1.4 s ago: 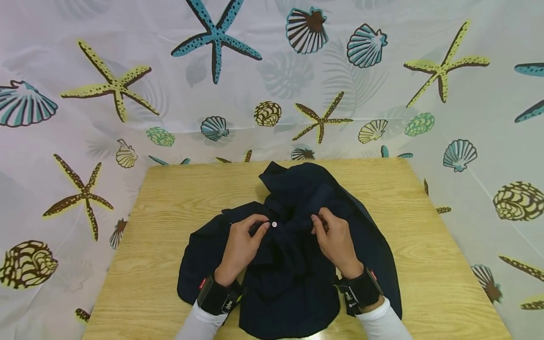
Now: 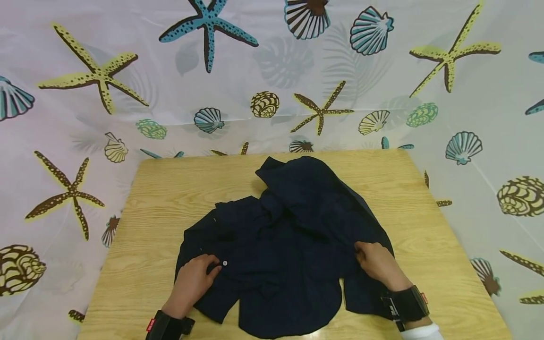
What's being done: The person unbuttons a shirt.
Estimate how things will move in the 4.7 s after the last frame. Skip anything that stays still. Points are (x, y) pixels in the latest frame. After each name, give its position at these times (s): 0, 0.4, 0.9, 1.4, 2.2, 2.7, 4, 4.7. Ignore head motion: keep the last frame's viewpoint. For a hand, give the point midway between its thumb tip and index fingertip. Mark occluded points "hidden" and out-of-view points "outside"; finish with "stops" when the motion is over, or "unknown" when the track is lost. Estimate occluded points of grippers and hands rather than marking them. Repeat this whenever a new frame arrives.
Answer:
navy blue button-up shirt: (289, 248) (290, 248) (289, 249) (289, 247) (289, 254) (290, 260) stops
left hand: (225, 262) (219, 229) (261, 208) (263, 216) (266, 217) (269, 243) (252, 254) (263, 247)
right hand: (354, 251) (343, 213) (282, 174) (285, 191) (319, 218) (318, 248) (317, 225) (321, 213)

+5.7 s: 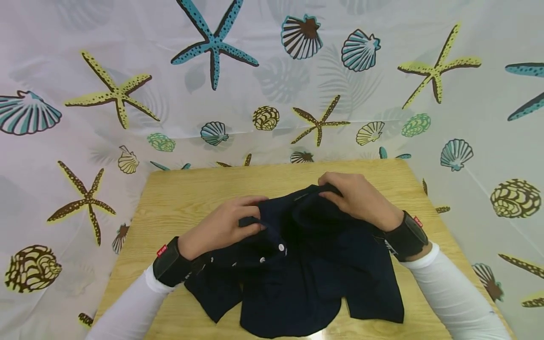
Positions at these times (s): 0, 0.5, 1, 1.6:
navy blue button-up shirt: (296, 258) (294, 257) (295, 245) (291, 226)
left hand: (262, 225) (259, 211) (248, 177) (240, 124)
right hand: (319, 190) (315, 200) (321, 164) (335, 118)

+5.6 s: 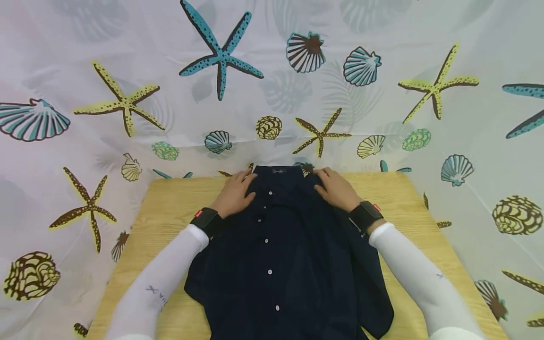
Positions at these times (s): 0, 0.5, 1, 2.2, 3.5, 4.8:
left hand: (258, 184) (256, 256) (260, 297) (262, 266) (272, 225) (256, 239)
right hand: (313, 180) (327, 255) (325, 291) (324, 260) (293, 222) (322, 229)

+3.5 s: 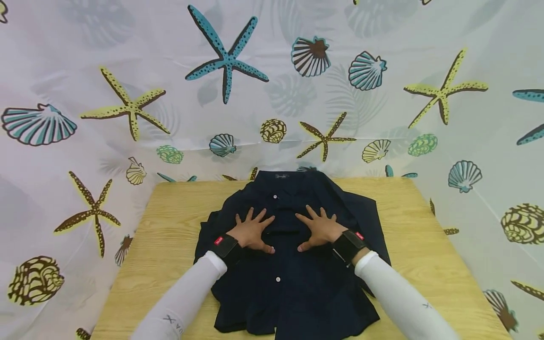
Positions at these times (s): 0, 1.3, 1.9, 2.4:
left hand: (276, 229) (260, 243) (263, 279) (274, 283)
right hand: (297, 227) (327, 234) (333, 267) (332, 266)

